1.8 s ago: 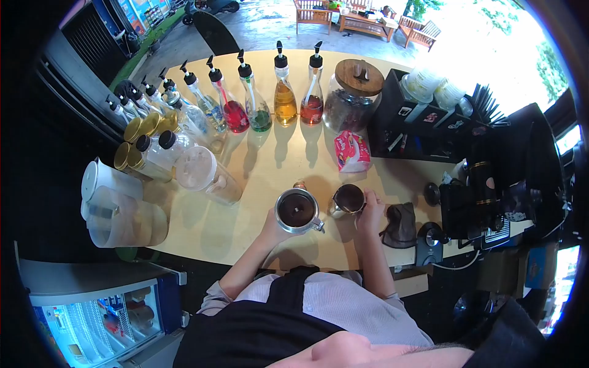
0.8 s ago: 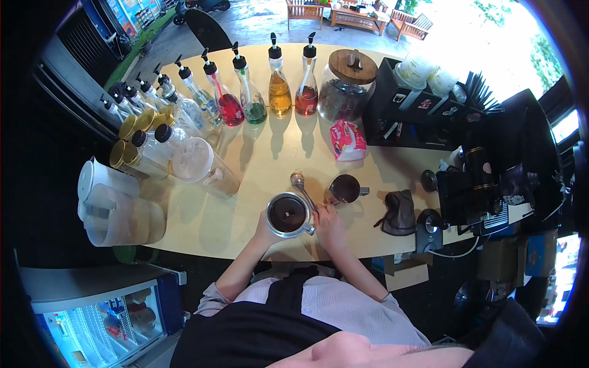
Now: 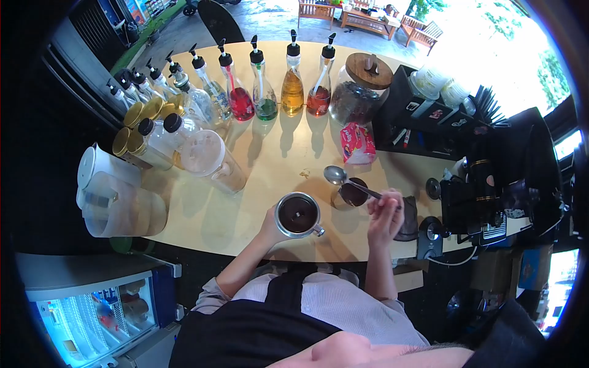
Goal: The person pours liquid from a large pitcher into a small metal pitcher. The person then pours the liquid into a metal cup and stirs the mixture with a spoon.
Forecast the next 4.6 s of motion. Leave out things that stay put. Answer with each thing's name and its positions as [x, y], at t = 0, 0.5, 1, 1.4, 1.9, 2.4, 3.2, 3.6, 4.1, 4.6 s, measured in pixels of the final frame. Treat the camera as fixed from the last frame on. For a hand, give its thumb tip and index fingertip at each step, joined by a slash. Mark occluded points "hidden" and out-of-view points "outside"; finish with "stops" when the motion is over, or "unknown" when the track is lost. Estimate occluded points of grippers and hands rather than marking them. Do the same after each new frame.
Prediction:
metal cup with handle: [298, 214] [298, 215] [298, 216] [299, 216] [298, 216] [298, 216] [296, 218] [296, 213] [292, 207] [287, 206]
long metal spoon: [357, 186] [311, 205] [312, 209] [313, 205] [313, 210] [313, 205] [322, 211] [306, 217] [295, 218] [301, 204]
left hand: [310, 230]/[304, 202] [309, 229]/[304, 203] [309, 230]/[304, 202] [310, 229]/[304, 201] [309, 229]/[304, 203] [307, 231]/[303, 203] [306, 229]/[302, 203] [303, 225]/[298, 198] [299, 222]/[293, 197] [294, 229]/[295, 198]
right hand: [385, 197]/[374, 193] [332, 223]/[332, 212] [331, 226]/[330, 214] [331, 222]/[329, 212] [332, 225]/[327, 214] [332, 228]/[327, 216] [329, 242]/[325, 225] [303, 247]/[311, 232] [289, 251]/[297, 234] [315, 221]/[316, 212]

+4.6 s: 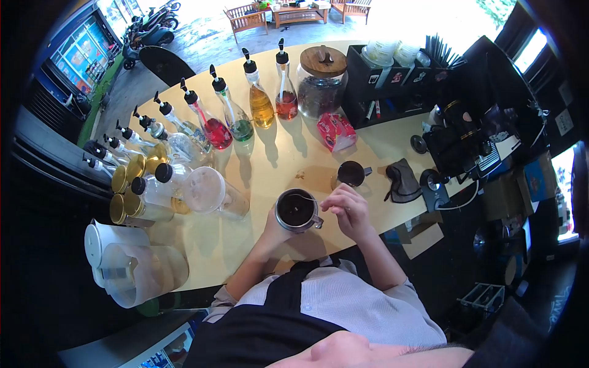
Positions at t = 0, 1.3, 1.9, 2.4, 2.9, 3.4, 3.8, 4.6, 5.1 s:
long metal spoon: [313, 201] [317, 195] [315, 197] [317, 209] [318, 216] [318, 217] [318, 214] [324, 220] [331, 212]
right hand: [331, 210]/[327, 203] [323, 177]/[319, 186] [325, 188]/[328, 189] [327, 217]/[333, 208] [318, 239]/[323, 228] [326, 229]/[330, 219] [325, 229]/[327, 220] [330, 241]/[331, 228] [340, 231]/[337, 220]

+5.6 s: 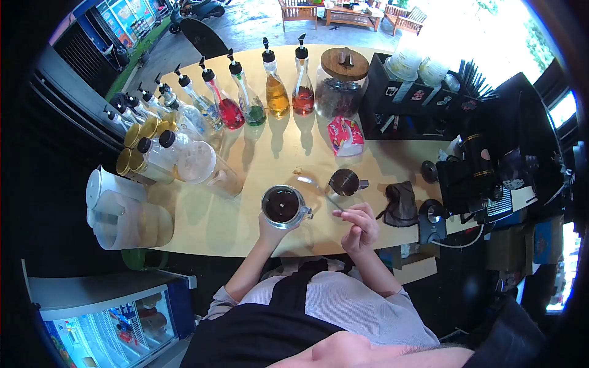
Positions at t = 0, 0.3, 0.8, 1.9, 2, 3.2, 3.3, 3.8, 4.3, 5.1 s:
small metal pitcher: [342, 185] [342, 185] [342, 185] [343, 189] [343, 188] [319, 175] [319, 175] stops
long metal spoon: [326, 195] [312, 195] [306, 194] [293, 177] stops
right hand: [348, 227]/[340, 212] [322, 221]/[320, 208] [320, 220]/[315, 209] [364, 173]/[362, 186] [364, 172]/[362, 185] [335, 141]/[334, 159] stops

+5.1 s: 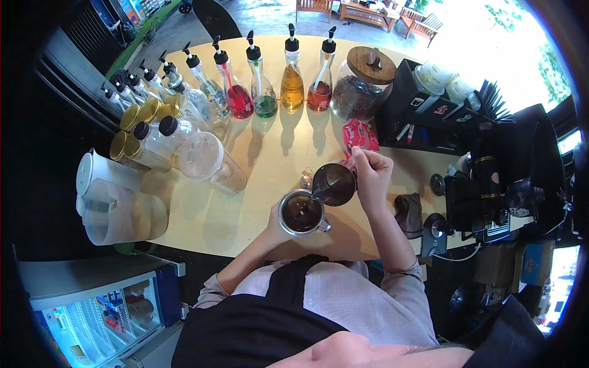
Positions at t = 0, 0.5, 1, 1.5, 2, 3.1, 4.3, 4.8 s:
small metal pitcher: [333, 184] [333, 184] [332, 184] [332, 185] [335, 187] [340, 197] [339, 181] [346, 187]

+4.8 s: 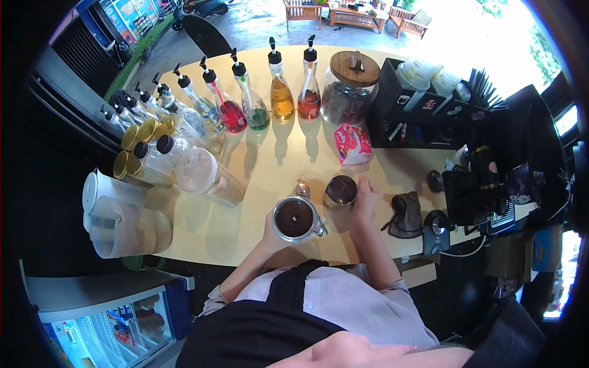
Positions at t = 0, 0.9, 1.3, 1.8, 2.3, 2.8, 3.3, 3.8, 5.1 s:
long metal spoon: [304, 190] [308, 198] [308, 199] [340, 201] [320, 208] [314, 208] [312, 206] [318, 201] [317, 207]
right hand: [362, 174]/[360, 187] [320, 220]/[321, 213] [322, 224]/[326, 222] [350, 201]/[348, 199] [342, 210]/[337, 205] [331, 206]/[328, 205] [327, 203]/[328, 200] [349, 179]/[345, 179] [334, 210]/[333, 198]

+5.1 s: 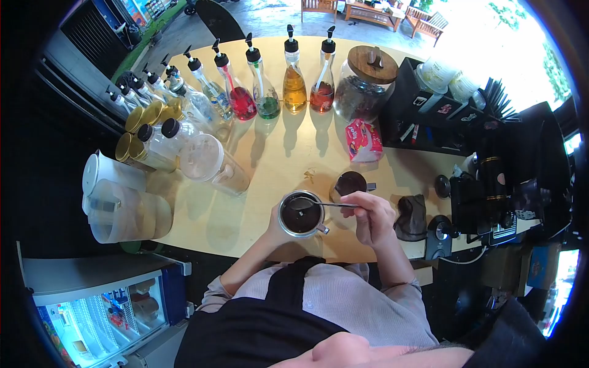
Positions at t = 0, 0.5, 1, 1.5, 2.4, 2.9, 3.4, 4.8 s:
metal cup with handle: [301, 213] [301, 213] [300, 213] [300, 212] [292, 208] [288, 206] [288, 208] [288, 212]
long metal spoon: [327, 204] [323, 205] [322, 210] [319, 212] [315, 211] [312, 214] [306, 221] [304, 223]
left hand: [315, 229]/[307, 199] [315, 227]/[309, 201] [316, 226]/[312, 204] [314, 227]/[310, 202] [307, 223]/[305, 200] [302, 231]/[301, 199] [297, 233]/[298, 202] [297, 237]/[296, 204]
right hand: [345, 210]/[345, 197] [345, 212]/[343, 206] [345, 216]/[340, 211] [340, 219]/[338, 215] [332, 222]/[330, 217] [328, 221]/[325, 218] [325, 228]/[321, 225] [325, 237]/[320, 232]

